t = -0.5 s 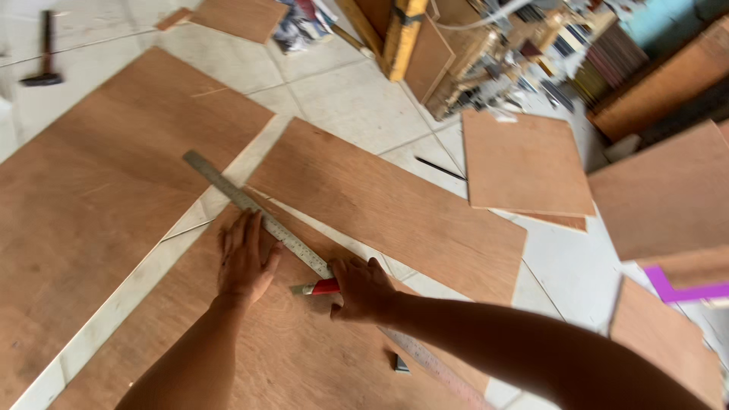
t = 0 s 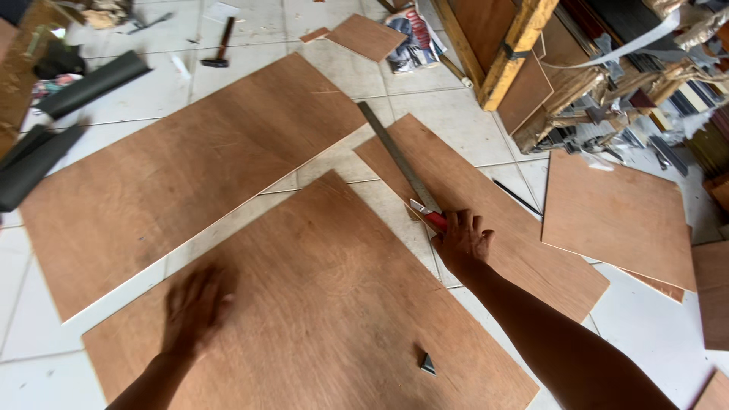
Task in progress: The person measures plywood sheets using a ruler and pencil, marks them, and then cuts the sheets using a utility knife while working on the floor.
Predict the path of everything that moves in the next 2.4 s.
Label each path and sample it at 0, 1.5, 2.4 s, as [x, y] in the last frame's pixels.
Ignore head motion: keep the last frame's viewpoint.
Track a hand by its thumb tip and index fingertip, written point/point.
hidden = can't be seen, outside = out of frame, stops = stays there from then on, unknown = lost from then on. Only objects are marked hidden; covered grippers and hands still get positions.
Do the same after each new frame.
large square plywood sheet: [308, 325] [146, 293] [114, 273]
long steel ruler: [444, 222] [444, 275] [444, 275]
left hand: [226, 298]/[218, 270] outside outside
right hand: [438, 238]/[443, 214] [394, 219]/[390, 206] [375, 350]/[365, 327]

